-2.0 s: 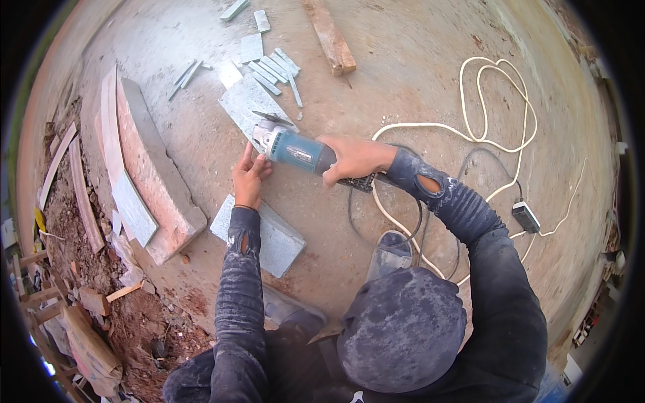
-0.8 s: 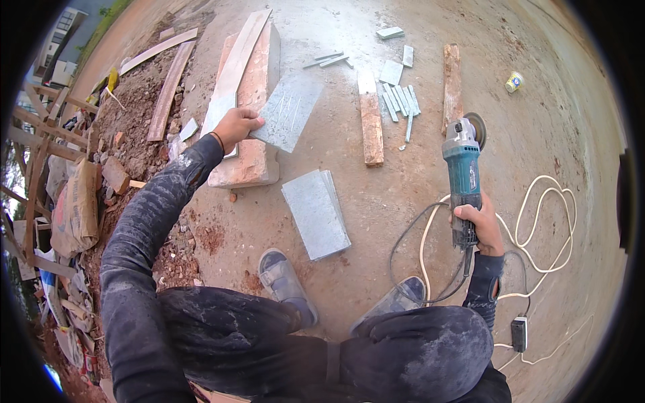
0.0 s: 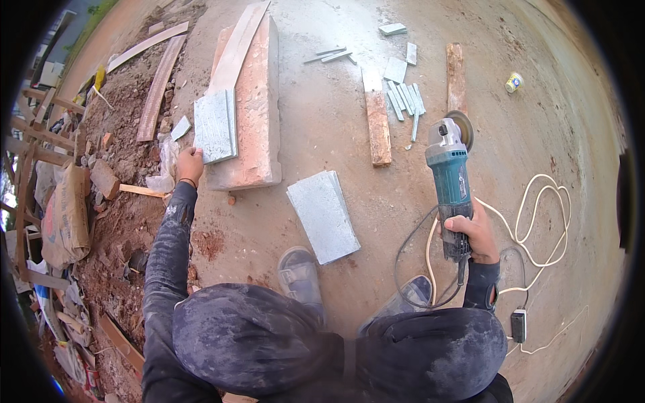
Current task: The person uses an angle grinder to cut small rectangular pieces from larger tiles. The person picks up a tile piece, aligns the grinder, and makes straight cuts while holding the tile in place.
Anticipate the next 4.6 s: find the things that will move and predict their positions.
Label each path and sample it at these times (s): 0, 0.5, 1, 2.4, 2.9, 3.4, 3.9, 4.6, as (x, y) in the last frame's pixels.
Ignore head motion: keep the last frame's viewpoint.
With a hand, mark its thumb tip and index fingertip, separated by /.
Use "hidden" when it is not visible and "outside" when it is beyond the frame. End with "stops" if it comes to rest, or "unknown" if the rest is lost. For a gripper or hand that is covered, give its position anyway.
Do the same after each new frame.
teal angle grinder: (451, 181) (450, 184) (443, 186) (452, 187) (451, 189) (450, 190) (458, 194) (464, 194)
grey-blue rectangular tile: (322, 218) (322, 218) (324, 216) (296, 194) (297, 183) (313, 164) (354, 132) (368, 135)
left hand: (198, 149)/(196, 150) (238, 147)/(229, 150) (319, 225)/(298, 218) (298, 179)/(318, 191) (286, 166)/(325, 182) (304, 155)/(334, 161) (335, 122)/(337, 125) (346, 126)/(352, 130)
right hand: (449, 223)/(447, 198) (446, 221)/(445, 202) (440, 219)/(436, 203) (447, 226)/(446, 201) (448, 226)/(445, 206) (446, 227)/(445, 206) (454, 229)/(453, 209) (459, 230)/(457, 208)

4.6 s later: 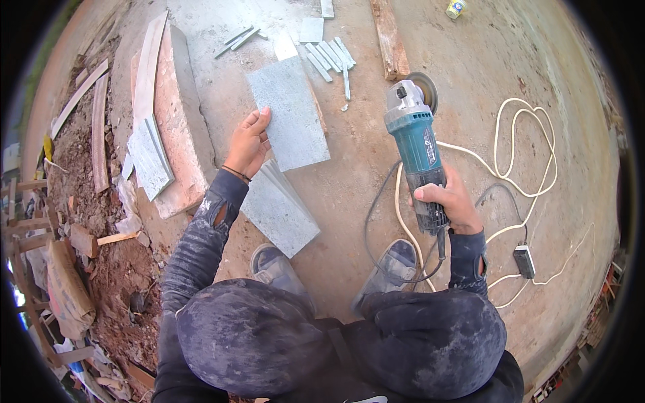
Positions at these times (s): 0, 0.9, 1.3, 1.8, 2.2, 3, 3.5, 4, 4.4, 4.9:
teal angle grinder: (417, 148) (415, 149) (416, 148) (416, 151) (396, 145) (291, 146) (290, 149) (283, 141) (279, 120) (303, 147)
grey-blue rectangular tile: (288, 114) (289, 124) (298, 110) (297, 100) (299, 98) (303, 95) stops
left hand: (266, 110)/(276, 112) (264, 117)/(280, 115) (278, 107)/(286, 105) (278, 98)/(284, 96) (292, 131)/(291, 134) (284, 126)/(291, 125) (282, 131)/(287, 123) (282, 128)/(287, 122) (284, 136)/(289, 127) (282, 137)/(288, 132)
right hand: (420, 192)/(415, 164) (417, 192)/(412, 163) (418, 193)/(413, 165) (419, 197)/(415, 169) (397, 188)/(394, 154) (292, 185)/(308, 163) (291, 191)/(307, 167) (280, 182)/(300, 159) (283, 159)/(301, 138) (307, 188)/(320, 165)

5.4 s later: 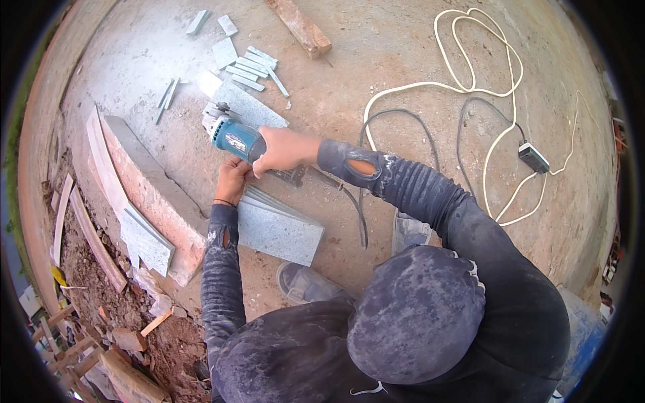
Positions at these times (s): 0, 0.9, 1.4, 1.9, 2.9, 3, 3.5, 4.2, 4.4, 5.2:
teal angle grinder: (240, 140) (242, 138) (276, 146) (272, 137) (351, 99) (349, 104) (333, 132) (334, 132) (328, 134) (341, 122)
grey-blue rectangular tile: (248, 110) (248, 110) (237, 110) (236, 109) (200, 154) (158, 203) (142, 242) (144, 247) stops
grey-blue rectangular tile: (277, 234) (277, 234) (277, 234) (277, 234) (277, 234) (277, 234) (277, 234) (277, 234) (277, 234) (238, 245)
left hand: (250, 162)/(254, 157) (249, 161)/(253, 156) (251, 157)/(249, 148) (253, 155)/(242, 143) (201, 185)/(203, 174) (167, 228)/(168, 217) (146, 262)/(146, 254) (151, 262)/(153, 264) (245, 241)/(218, 239) (205, 244)/(208, 230)
right hand: (261, 172)/(268, 143) (261, 174)/(271, 146) (301, 178)/(298, 151) (310, 159)/(297, 138) (373, 139)/(359, 114) (374, 142)/(358, 118) (365, 170)/(345, 140) (363, 173)/(346, 146) (358, 174)/(342, 148) (368, 162)/(353, 139)

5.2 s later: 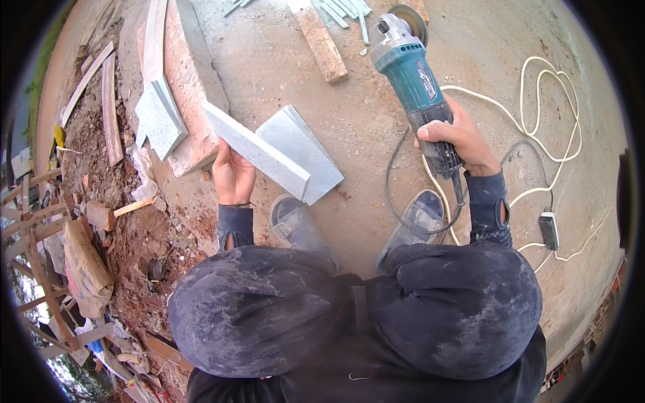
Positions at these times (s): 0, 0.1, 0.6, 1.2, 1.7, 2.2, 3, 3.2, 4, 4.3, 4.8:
grey-blue rectangular tile: (256, 151) (236, 166) (243, 178) (273, 178) (269, 175) (220, 133) (264, 100) (265, 104) (262, 101) stops
left hand: (220, 141)/(230, 129) (222, 132)/(238, 125) (230, 131)/(281, 124) (264, 136)/(339, 152) (244, 133)/(328, 138) (204, 97)/(253, 74) (226, 96)/(235, 84) (231, 96)/(233, 89) (232, 106)/(230, 82) (233, 106)/(231, 81) (243, 82)/(256, 74)
right hand: (423, 130)/(415, 106) (422, 130)/(416, 108) (420, 133)/(414, 107) (427, 136)/(419, 107) (429, 132)/(420, 104) (432, 133)/(423, 104) (432, 135)/(423, 107) (432, 134)/(424, 107) stops

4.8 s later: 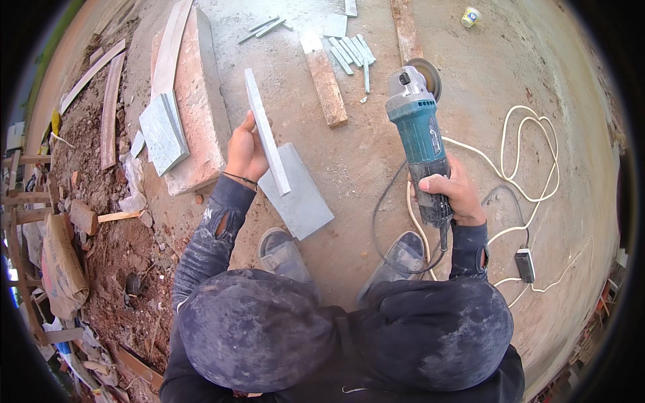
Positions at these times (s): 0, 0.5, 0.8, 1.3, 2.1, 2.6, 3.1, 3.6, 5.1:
teal angle grinder: (420, 138) (434, 136) (441, 134) (439, 135) (416, 106) (303, 114) (299, 123) (298, 126) (304, 91)
grey-blue rectangular tile: (267, 132) (279, 123) (283, 111) (309, 99) (324, 87) (324, 86) (321, 85) (319, 85) (330, 87)
left hand: (250, 114)/(263, 109) (241, 97)/(293, 84) (256, 83)/(289, 83) (285, 78)/(294, 86) (316, 117)/(314, 120) (298, 122)/(304, 118) (296, 118)/(300, 112) (296, 116)/(301, 111) (302, 124)/(305, 122)
right hand: (424, 183)/(419, 158) (437, 177)/(430, 152) (443, 174)/(435, 152) (443, 177)/(436, 155) (422, 158)/(419, 136) (297, 155)/(316, 134) (296, 164)/(313, 145) (292, 166)/(313, 148) (294, 126)/(322, 111)

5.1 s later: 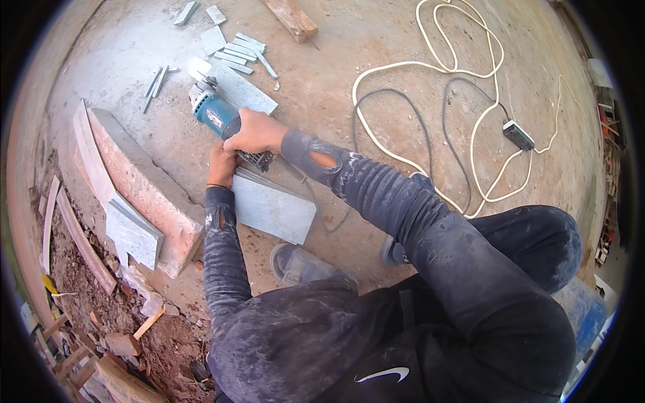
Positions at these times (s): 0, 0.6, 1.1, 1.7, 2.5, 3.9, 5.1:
teal angle grinder: (219, 115) (242, 137) (221, 108) (274, 127) (240, 110) (258, 85) (278, 74)
grey-blue rectangular tile: (242, 95) (238, 95) (242, 92) (228, 93) (237, 90) (138, 235) (129, 249)
grey-blue rectangular tile: (273, 211) (273, 211) (273, 211) (273, 211) (273, 211) (273, 211) (225, 254)
left hand: (239, 143)/(242, 139) (239, 142)/(243, 138) (239, 141)/(243, 136) (242, 138)/(244, 134) (238, 127)/(239, 126) (148, 258)/(148, 259) (213, 261)/(202, 224)
right hand: (230, 150)/(247, 120) (255, 177)/(268, 149) (233, 142)/(250, 115) (299, 158)/(294, 135) (269, 137)/(258, 119) (279, 118)/(276, 104) (290, 107)/(289, 94)

